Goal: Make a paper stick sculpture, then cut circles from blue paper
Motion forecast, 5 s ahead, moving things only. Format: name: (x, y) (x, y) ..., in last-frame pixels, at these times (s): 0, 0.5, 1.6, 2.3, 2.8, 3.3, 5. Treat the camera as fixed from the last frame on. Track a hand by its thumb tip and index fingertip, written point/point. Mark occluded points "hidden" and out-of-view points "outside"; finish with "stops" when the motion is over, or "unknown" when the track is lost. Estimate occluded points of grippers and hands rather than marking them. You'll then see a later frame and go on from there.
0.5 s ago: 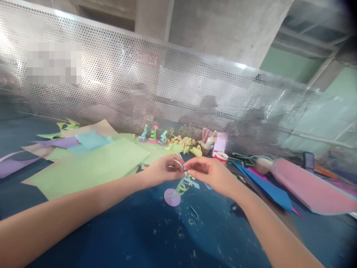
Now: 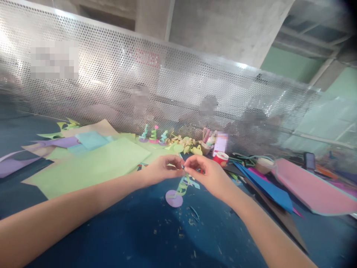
green paper spiral sculpture with purple base: (178, 189) (177, 189) (177, 181) (176, 183) (176, 183) (177, 183) (186, 172)
small light blue paper flower: hidden hidden hidden (184, 166) (185, 167) (198, 188) (197, 192)
dark blue hot glue gun: (251, 201) (251, 201) (251, 201) (251, 201) (251, 201) (251, 201) (258, 207)
left hand: (185, 173)/(186, 169) (184, 171)/(187, 171) (183, 166)/(183, 166) (182, 165)/(182, 165) (182, 167)/(183, 166) (180, 167)/(186, 162) (195, 196)/(196, 193)
right hand: (187, 169)/(185, 168) (187, 170)/(185, 170) (192, 161)/(191, 159) (184, 172)/(184, 165) (185, 171)/(187, 167) (201, 192)/(200, 191) (259, 214)/(260, 212)

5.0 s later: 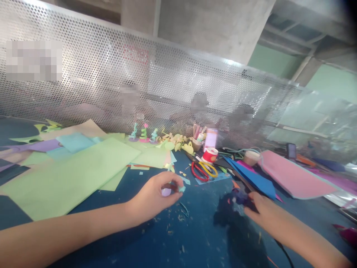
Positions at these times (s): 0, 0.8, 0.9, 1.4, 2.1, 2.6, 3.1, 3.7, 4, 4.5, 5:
small light blue paper flower: (182, 189) (176, 182) (175, 181) (177, 178) (178, 181) (175, 178) (176, 179) (176, 179) (176, 179) (176, 179) (180, 182)
dark blue hot glue gun: (241, 199) (216, 186) (217, 193) (215, 198) (218, 197) (211, 206) (208, 205) (208, 205) (208, 206) (214, 203) (228, 196)
left hand: (180, 193)/(181, 190) (178, 184)/(177, 179) (177, 183)/(175, 179) (174, 178)/(176, 175) (176, 180)/(180, 186) (176, 180)/(174, 177) (177, 183)/(177, 179) (178, 184)/(176, 180) (178, 183)/(176, 179) (177, 183)/(177, 179) (181, 186)/(183, 187)
right hand: (244, 205)/(245, 203) (210, 190)/(202, 198) (210, 198)/(202, 205) (207, 209)/(202, 208) (209, 206)/(204, 203) (206, 220)/(203, 217) (203, 215)/(203, 220) (204, 213)/(204, 225) (203, 214)/(207, 229) (206, 212)/(210, 227) (227, 198)/(237, 202)

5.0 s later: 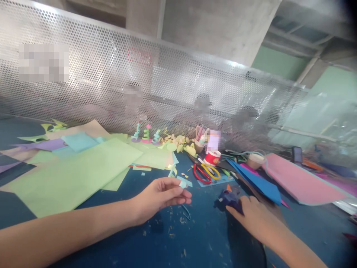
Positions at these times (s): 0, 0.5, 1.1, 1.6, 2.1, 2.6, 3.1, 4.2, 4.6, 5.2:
green paper spiral sculpture with purple base: (172, 171) (172, 171) (172, 171) (168, 183) (170, 181) (168, 181) (167, 184) (169, 185) stops
small light blue paper flower: (183, 184) (186, 184) (191, 173) (186, 160) (181, 164) (184, 165) (179, 168) (176, 167) stops
dark blue hot glue gun: (231, 199) hidden hidden hidden (236, 205) stops
left hand: (184, 188)/(185, 189) (187, 188)/(195, 193) (180, 180)/(177, 188) (172, 176)/(168, 175) (170, 173)/(170, 171) (172, 173)/(169, 173) (172, 176)/(168, 175) (172, 169)/(173, 169) (172, 170)/(173, 170) (172, 172)/(175, 170)
right hand: (230, 202)/(241, 206) (190, 187)/(184, 180) (193, 179)/(190, 170) (187, 165)/(188, 160) (184, 169)/(183, 164) (185, 169)/(185, 165) (181, 172)/(181, 167) (178, 172)/(179, 167) stops

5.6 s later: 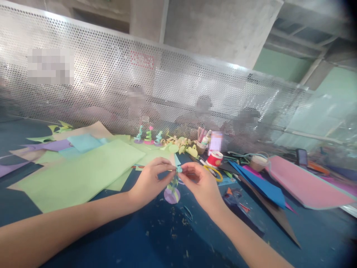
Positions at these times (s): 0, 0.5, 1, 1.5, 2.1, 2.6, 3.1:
green paper spiral sculpture with purple base: (173, 187) (173, 187) (173, 187) (174, 186) (176, 178) (175, 175) (181, 173)
small light blue paper flower: (179, 170) (179, 169) (179, 169) (181, 170) (175, 159) (173, 155) (183, 156)
left hand: (173, 172)/(178, 171) (173, 170)/(178, 170) (172, 173)/(179, 171) (176, 180)/(173, 170) (174, 169)/(169, 160) (173, 164)/(170, 155) (176, 173)/(176, 173)
right hand: (181, 174)/(182, 170) (182, 174)/(181, 169) (182, 174)/(182, 170) (187, 171)/(185, 170) (193, 167)/(191, 173) (178, 183)/(178, 191) (182, 181)/(183, 188)

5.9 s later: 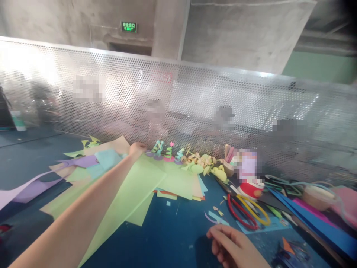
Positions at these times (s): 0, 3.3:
bright blue paper sheet: (324, 229) (311, 223)
left hand: (147, 146)/(146, 145) (150, 183)/(154, 178)
right hand: (207, 227)/(208, 239) (320, 229)/(325, 251)

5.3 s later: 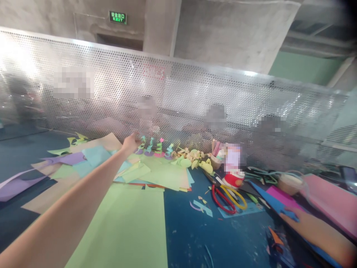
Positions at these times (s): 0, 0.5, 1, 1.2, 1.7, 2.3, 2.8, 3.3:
bright blue paper sheet: (282, 208) (285, 205) (289, 201) (297, 205) (350, 166) (217, 245) (188, 254) (183, 258)
left hand: (142, 140)/(141, 138) (138, 141)/(136, 138) (167, 183)/(166, 177) (176, 198)/(177, 194) (178, 195)/(182, 190) (197, 252)/(188, 192) (172, 224)/(185, 203) outside/(194, 252)

